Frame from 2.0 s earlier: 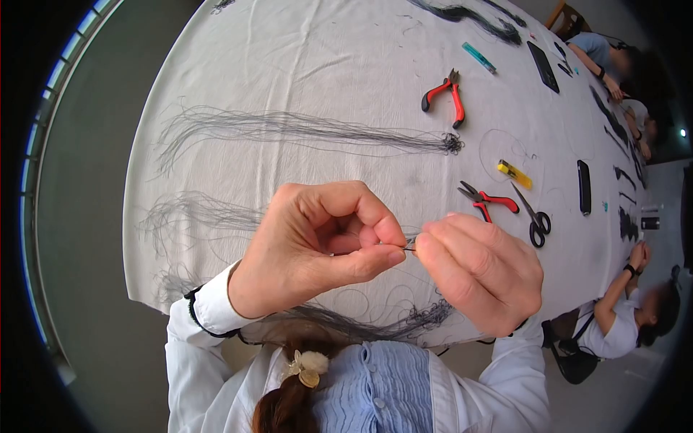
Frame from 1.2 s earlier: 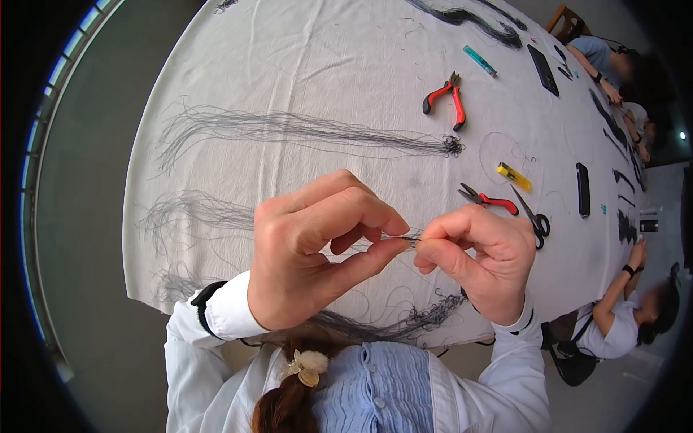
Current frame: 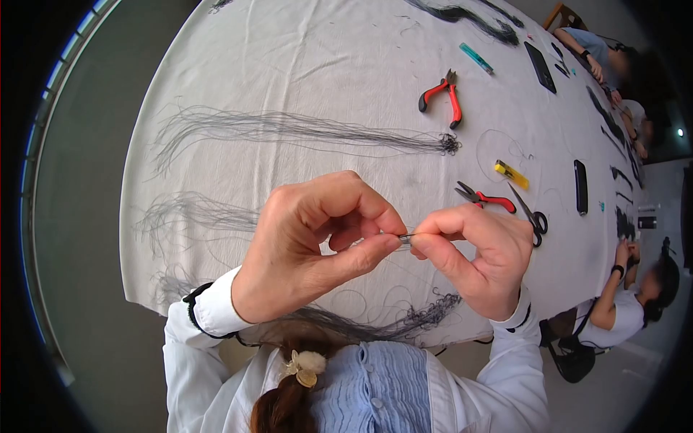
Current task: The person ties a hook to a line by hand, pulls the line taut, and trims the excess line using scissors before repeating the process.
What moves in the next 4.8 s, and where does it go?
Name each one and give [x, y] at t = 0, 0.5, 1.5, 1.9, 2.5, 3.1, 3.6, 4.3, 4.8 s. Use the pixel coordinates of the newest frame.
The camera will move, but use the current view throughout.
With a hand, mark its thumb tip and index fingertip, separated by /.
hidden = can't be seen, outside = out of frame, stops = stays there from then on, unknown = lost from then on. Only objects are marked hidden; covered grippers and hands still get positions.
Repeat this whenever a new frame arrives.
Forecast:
small fishing hook with thin line: [406, 236] [406, 239] [407, 244] [411, 237] [412, 234] [410, 246] [414, 250] [394, 242] [407, 233]
left hand: [390, 248]/[382, 237] [390, 245]/[386, 242] [389, 243]/[389, 240] [386, 240]/[395, 237] [390, 242]/[391, 240] [378, 244]/[393, 238] [386, 241]/[403, 235] [379, 238]/[380, 238] [378, 206]/[396, 232]
right hand: [417, 237]/[429, 235] [414, 237]/[424, 235] [422, 245]/[421, 234] [422, 235]/[431, 226] [426, 237]/[429, 239] [417, 240]/[416, 253] [424, 238]/[419, 252] [412, 244]/[418, 239] [422, 237]/[423, 228]

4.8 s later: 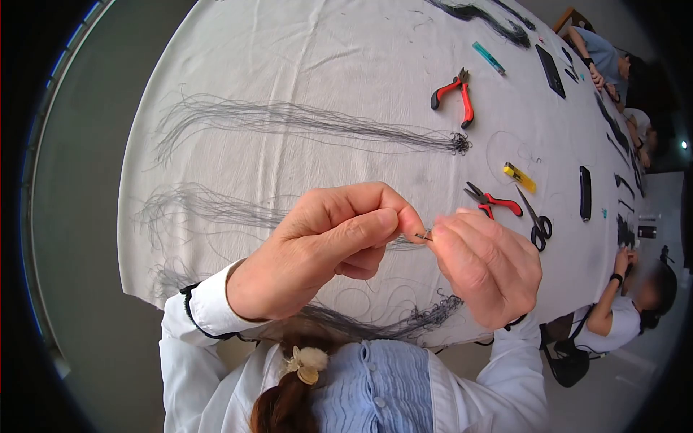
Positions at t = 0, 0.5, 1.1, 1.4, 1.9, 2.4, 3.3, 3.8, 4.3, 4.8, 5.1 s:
small fishing hook with thin line: [424, 237] [423, 240] [421, 252] [415, 245] [417, 242] [415, 242] [413, 223] [409, 221] [419, 217] [420, 226] [433, 221]
left hand: [399, 209]/[414, 237] [402, 252]/[401, 233] [400, 245]/[409, 241] [398, 243]/[396, 242] [411, 238]/[399, 245] [402, 255]/[393, 244] [390, 237]/[383, 235] [388, 231]/[378, 233] [409, 224]/[396, 229] [408, 231]/[399, 236] [410, 226]/[408, 232]
right hand: [437, 241]/[442, 233] [434, 244]/[442, 238] [428, 260]/[430, 260] [433, 247]/[438, 238] [432, 245]/[440, 233] [438, 243]/[443, 226] [432, 219]/[437, 210] [414, 233]/[421, 224] [430, 217]/[431, 215] [436, 221]/[435, 211] [445, 217]/[445, 209]

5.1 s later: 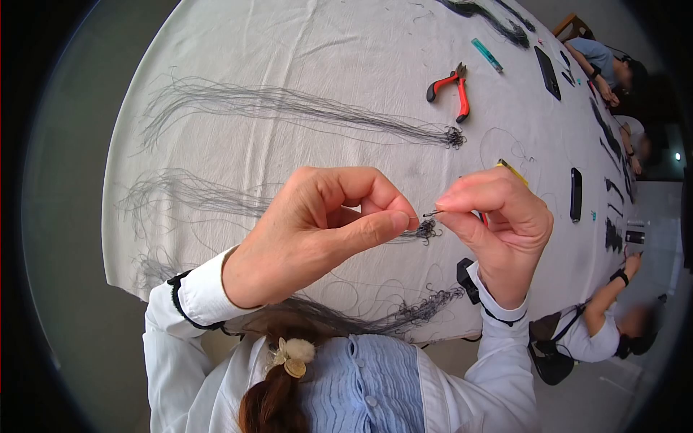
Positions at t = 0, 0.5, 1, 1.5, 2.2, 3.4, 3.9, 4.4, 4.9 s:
small fishing hook with thin line: [431, 213] [431, 221] [424, 228] [418, 220] [418, 221] [406, 218] [401, 214] [402, 216] [407, 218]
black-handled scissors: [537, 220] [537, 220] [537, 220] [537, 220] [537, 220] [537, 220] [537, 220] [542, 215] [551, 230]
left hand: [408, 218]/[405, 225] [401, 221]/[403, 229] [408, 217]/[398, 235] [405, 230]/[398, 239] [400, 204]/[398, 225] [394, 229]/[383, 177] [394, 219]/[395, 183] [399, 225]/[396, 188] [401, 222]/[398, 185]
right hand: [442, 210]/[444, 202] [435, 220]/[444, 212] [430, 222]/[432, 218] [427, 217]/[429, 201] [432, 222]/[436, 216] [432, 227]/[438, 220] [498, 231]/[513, 205] [534, 232]/[542, 212] [534, 253]/[553, 227]

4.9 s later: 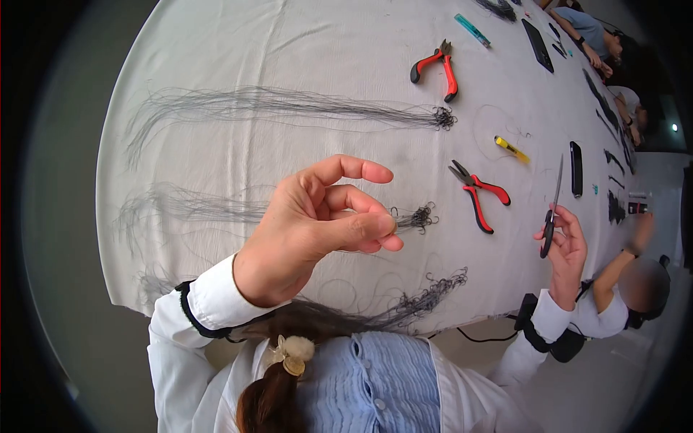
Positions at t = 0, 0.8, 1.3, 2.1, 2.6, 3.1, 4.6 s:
small fishing hook with thin line: [394, 213] [390, 217] [390, 216] [392, 219] [399, 226] [411, 248] [406, 257]
black-handled scissors: [553, 213] [426, 296] [422, 294] [420, 295] [421, 303] [417, 318] [427, 308]
left hand: [386, 219]/[382, 177] [383, 231]/[365, 165] [380, 230]/[360, 166] [382, 231]/[356, 169] [389, 240]/[362, 173] [389, 264]/[372, 177] [397, 265]/[380, 197]
right hand: [537, 234]/[555, 206] [431, 354]/[434, 289] [419, 352]/[430, 295] [407, 347]/[430, 298] [405, 362]/[425, 304] [379, 354]/[425, 298] [382, 348]/[430, 298]

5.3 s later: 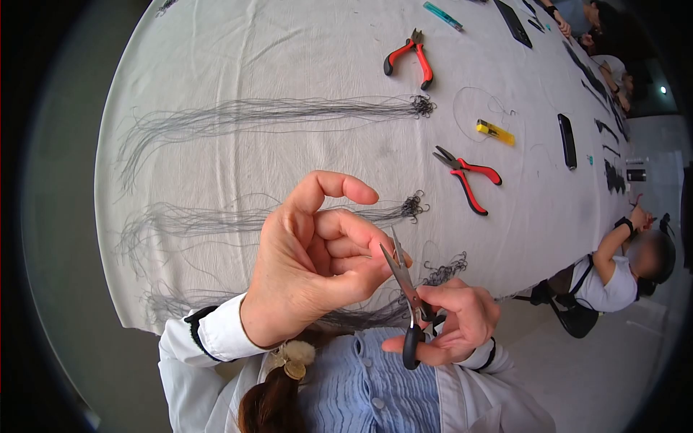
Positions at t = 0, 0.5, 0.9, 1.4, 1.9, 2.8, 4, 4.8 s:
black-handled scissors: [413, 300] [412, 301] [409, 299] [408, 299] [409, 296] [417, 303] [421, 308] [467, 285]
left hand: [384, 265]/[366, 196] [382, 266]/[367, 199] [378, 266]/[362, 203] [376, 266]/[362, 201] [373, 262]/[353, 193] [377, 285]/[389, 206] [370, 303]/[400, 225] [388, 270]/[368, 201]
right hand: [377, 347]/[424, 294] [376, 346]/[426, 292] [374, 345]/[425, 290] [381, 334]/[427, 291] [381, 329]/[427, 288] [398, 332]/[441, 290] [404, 330]/[442, 293] [422, 288]/[461, 236]

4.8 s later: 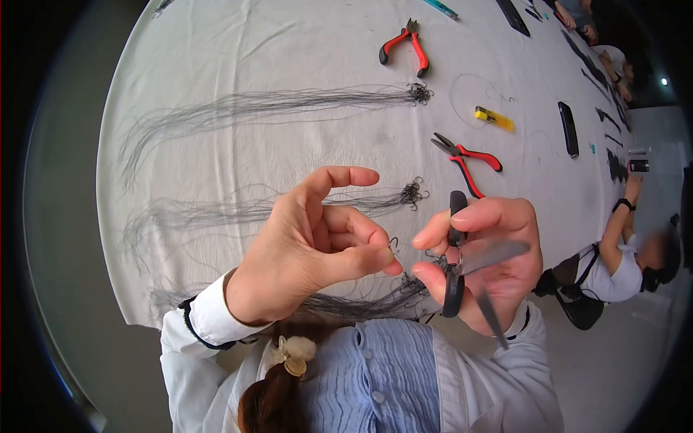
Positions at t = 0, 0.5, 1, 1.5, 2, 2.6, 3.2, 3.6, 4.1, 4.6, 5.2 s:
small fishing hook with thin line: [393, 245] [396, 251] [403, 253] [399, 252] [381, 229] [376, 237] [376, 240] [375, 242] [380, 248] hidden hidden
black-handled scissors: [466, 267] [437, 256] [465, 233] [461, 237] [460, 262] [437, 272] [436, 276] [434, 278] [427, 279] [417, 279] [412, 278]
left hand: [383, 252]/[364, 185] [388, 260]/[373, 196] [392, 264]/[386, 190] [389, 268]/[381, 191] [362, 240]/[366, 175] [355, 253]/[373, 173] [359, 259]/[375, 173] [357, 263]/[377, 174] [369, 273]/[381, 179] [369, 278]/[380, 182] [367, 284]/[387, 185]
right hand: [420, 272]/[457, 215] [398, 272]/[423, 218] [404, 262]/[433, 200] [397, 265]/[429, 204] [426, 296]/[454, 245] [423, 308]/[441, 263] [423, 310]/[440, 267] [421, 309]/[444, 270] [415, 312]/[445, 277] [405, 310]/[431, 279] [402, 311]/[432, 283]

